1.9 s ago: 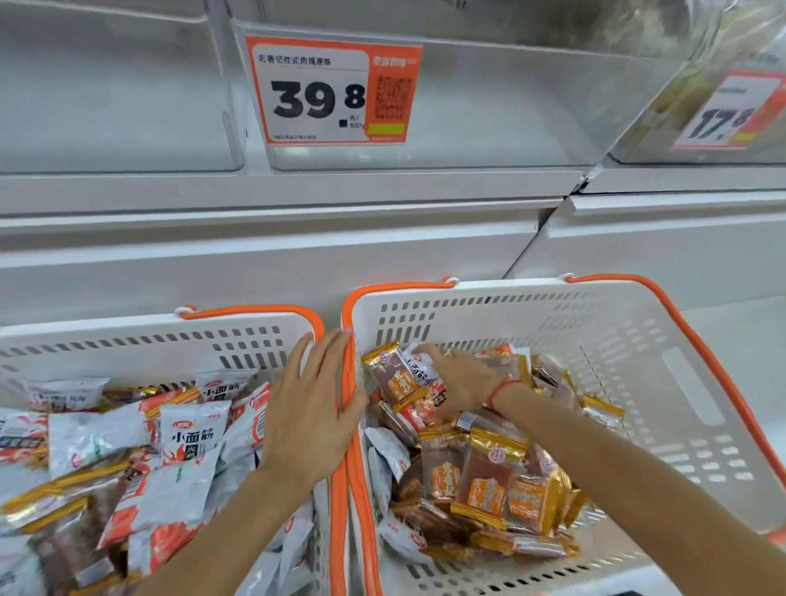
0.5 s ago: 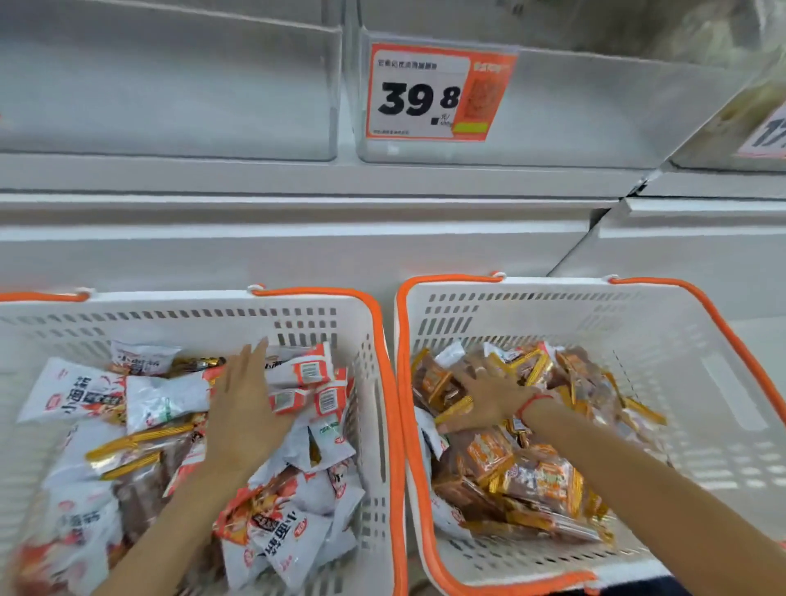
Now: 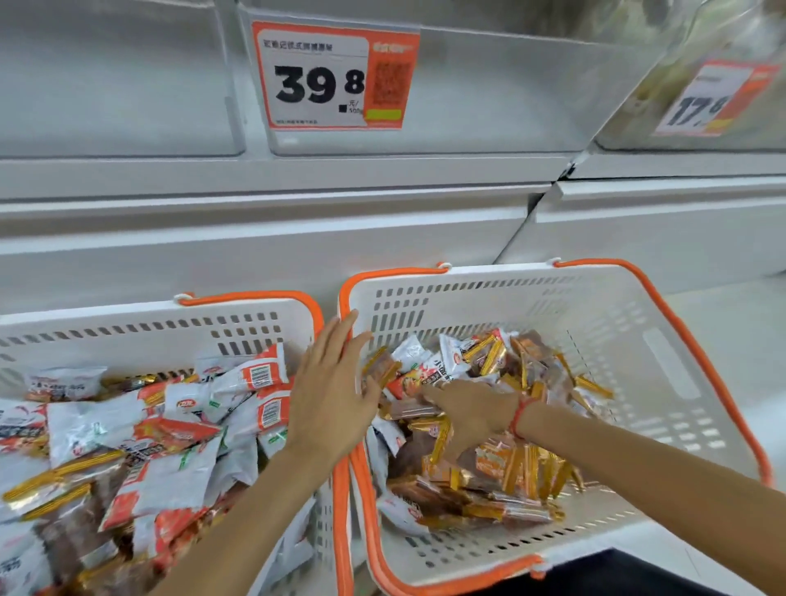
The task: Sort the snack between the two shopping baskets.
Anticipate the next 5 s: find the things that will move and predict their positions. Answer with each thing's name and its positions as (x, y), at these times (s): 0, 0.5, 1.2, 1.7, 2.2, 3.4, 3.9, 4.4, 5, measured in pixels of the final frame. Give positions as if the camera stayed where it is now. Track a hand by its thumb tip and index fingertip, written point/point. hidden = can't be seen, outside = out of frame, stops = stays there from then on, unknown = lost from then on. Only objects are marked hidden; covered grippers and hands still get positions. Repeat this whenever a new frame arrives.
bunch of white and red snack packets: (420, 372) (420, 372) (414, 379) (415, 375) (391, 301) (341, 309) (123, 420) (75, 474) (75, 474)
white and red snack packet: hidden hidden hidden hidden (429, 359) (473, 368) (189, 487) stops
white snack packet: (386, 436) (386, 436) (386, 436) (386, 436) (386, 436) (386, 436) (386, 436) (386, 413) (381, 380)
left hand: (371, 371)/(369, 327) (371, 378)/(369, 346) (369, 370)/(346, 314) (379, 367)/(347, 311) (419, 347)/(396, 309) (364, 349)/(330, 315) (192, 413)/(148, 348) (369, 440)/(354, 364) (387, 418)/(350, 356)

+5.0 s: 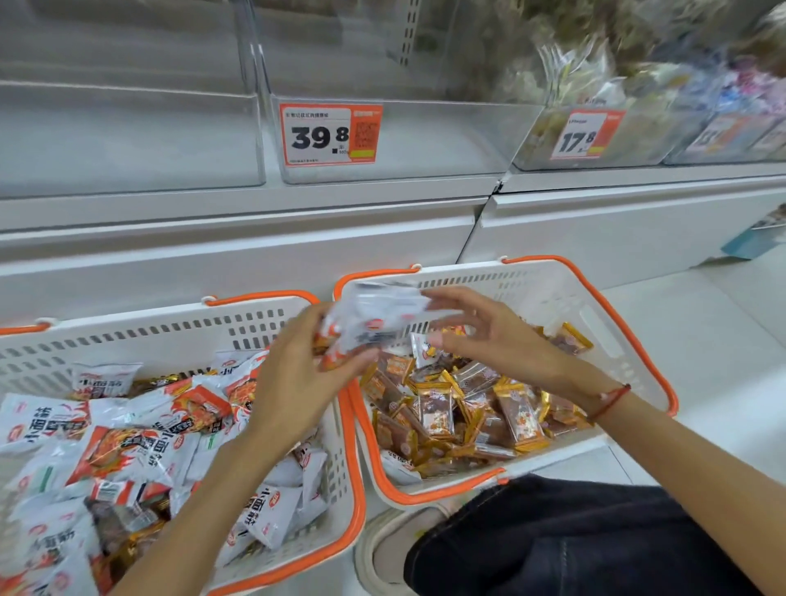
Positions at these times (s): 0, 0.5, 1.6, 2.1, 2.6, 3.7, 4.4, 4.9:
white snack packet: (375, 317) (245, 389) (256, 413) hidden hidden hidden hidden hidden
white and red snack packet: (398, 467) (398, 467) (404, 406) (291, 348) (255, 370) hidden hidden hidden
white and red snack packet: (425, 349) (425, 349) (425, 349) (423, 348) (422, 348) (311, 344) (256, 393) (256, 393)
left hand: (380, 353)/(352, 314) (334, 377)/(292, 334) (390, 396)/(361, 336) (294, 373)/(272, 346) (360, 338)/(338, 307) (319, 367)/(293, 321) (359, 339)/(342, 306) (355, 343)/(339, 309)
right hand: (431, 342)/(420, 301) (448, 458)/(430, 431) (417, 399)/(410, 388) (395, 362)/(384, 355) (432, 355)/(430, 343) (377, 327)/(365, 310) (372, 357)/(369, 344) (389, 372)/(396, 372)

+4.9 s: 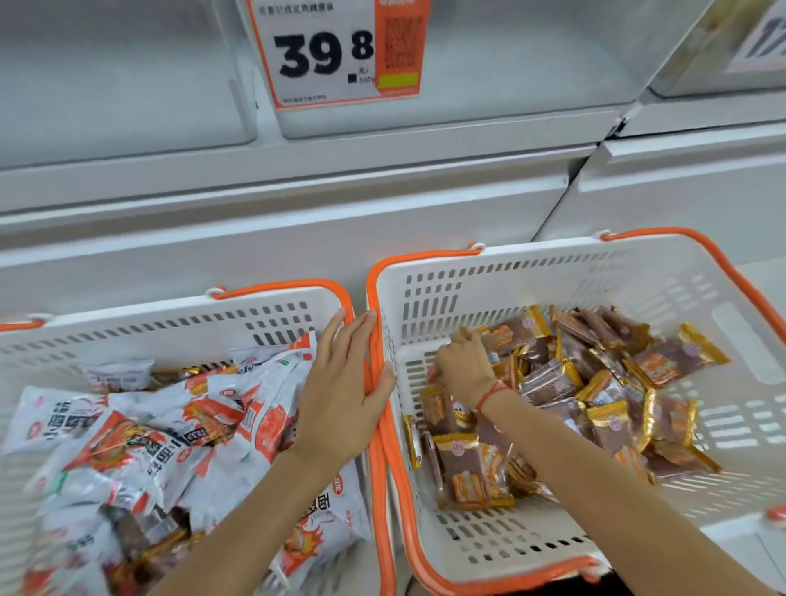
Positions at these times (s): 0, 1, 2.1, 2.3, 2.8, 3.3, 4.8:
white and red snack packet: (489, 359) (294, 399) hidden hidden hidden hidden hidden
white packet with green label: hidden hidden hidden hidden hidden (608, 471) (613, 357)
pile of brown and gold snack packets: (559, 406) (559, 406) (553, 410) (536, 409) (531, 396) (547, 405) (558, 428)
left hand: (389, 359)/(371, 307) (271, 394)/(240, 349) (590, 421)/(567, 371) (484, 369)/(464, 328) (567, 475)/(560, 434) (508, 366)/(520, 344) (591, 384)/(605, 351)
right hand: (437, 370)/(445, 370) (382, 410)/(368, 368) (722, 423)/(709, 419) (747, 418)/(732, 418) outside/(731, 468) outside/(735, 450) (661, 391)/(648, 352)

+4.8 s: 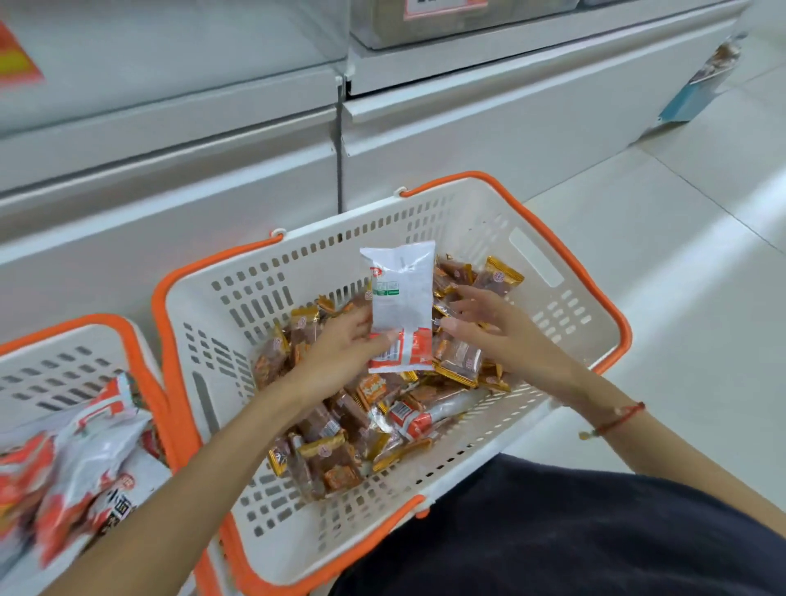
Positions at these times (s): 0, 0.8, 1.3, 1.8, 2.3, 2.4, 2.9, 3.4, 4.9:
white packet with green label: (400, 307) (513, 304) (508, 312) (507, 311) (398, 286) (340, 320) (76, 493) (100, 456) (100, 456)
white and red snack packet: (426, 414) (426, 414) (426, 414) (428, 397) (143, 390) (17, 433) outside (8, 478) hidden
pile of brown and gold snack packets: (381, 387) (379, 364) (385, 363) (376, 375) (376, 375) (376, 375) (376, 375) (387, 360) (388, 377)
left hand: (400, 337)/(405, 301) (410, 404)/(444, 381) (406, 386)/(408, 392) (405, 397)/(404, 406) (127, 432)/(106, 449) outside outside (352, 337)/(349, 303) (363, 378)/(372, 367)
right hand: (443, 325)/(444, 291) (523, 310)/(522, 315) (519, 314)/(524, 324) (518, 314)/(518, 319) (413, 297)/(415, 307) (344, 319)/(355, 332) (79, 490)/(110, 452) (456, 321)/(451, 284) (403, 307)/(403, 296)

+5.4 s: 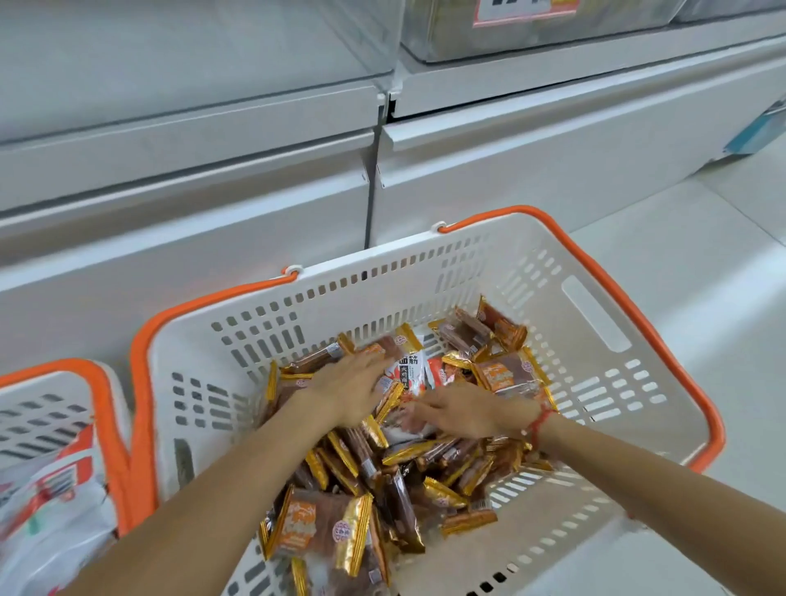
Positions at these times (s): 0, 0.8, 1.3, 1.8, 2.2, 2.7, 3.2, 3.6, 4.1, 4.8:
white packet with green label: (411, 424) (351, 356) (312, 365) (351, 324) (286, 343) (291, 345) outside outside stops
white and red snack packet: (420, 369) (420, 369) (404, 376) (405, 346) (328, 340) (335, 347) outside outside stops
white and red snack packet: hidden hidden hidden hidden hidden (446, 356) outside outside outside outside
pile of brown and gold snack packets: (399, 449) (404, 451) (404, 451) (404, 451) (404, 451) (404, 451) (404, 451) (397, 452) (410, 422) (400, 429)
left hand: (387, 383)/(397, 359) (336, 346)/(338, 338) (309, 349)/(303, 340) (364, 324)/(377, 313) (344, 354)/(331, 337) (349, 369)/(337, 340) (13, 554)/(67, 438) outside (164, 486)/(131, 397) (178, 474)/(140, 400)
right hand: (402, 402)/(398, 416) (406, 326)/(387, 325) (402, 383)/(427, 377) (427, 324)/(447, 329) (439, 334)/(424, 326) (452, 349)/(462, 360) (288, 346)/(258, 333) (382, 439)/(379, 417) (374, 535)/(319, 504) (426, 401)/(412, 381)

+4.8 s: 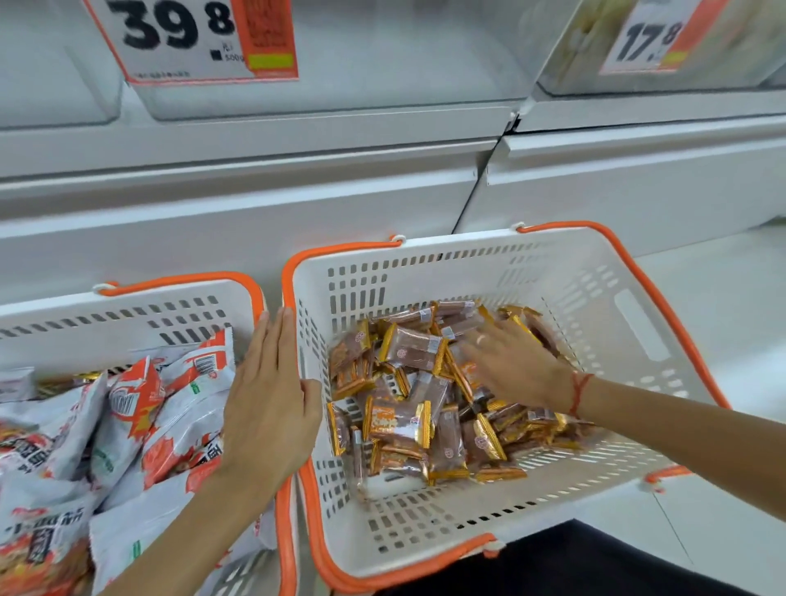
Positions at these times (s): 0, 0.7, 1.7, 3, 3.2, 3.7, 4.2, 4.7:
pile of brown and gold snack packets: (448, 393) (451, 386) (467, 389) (428, 375) (431, 376) (463, 391) (434, 381) (458, 387)
left hand: (304, 370)/(283, 312) (308, 373)/(286, 317) (496, 356)/(496, 314) (527, 420)/(558, 376) (492, 382)/(545, 361) (412, 383)/(437, 380) (526, 437)/(499, 369) (517, 410)/(489, 374)
right hand: (480, 370)/(469, 353) (485, 388)/(458, 353) (643, 366)/(670, 327) (674, 354)/(688, 323) (673, 354)/(688, 325) (674, 354)/(687, 325) (674, 356)/(686, 329) (675, 357)/(686, 333)

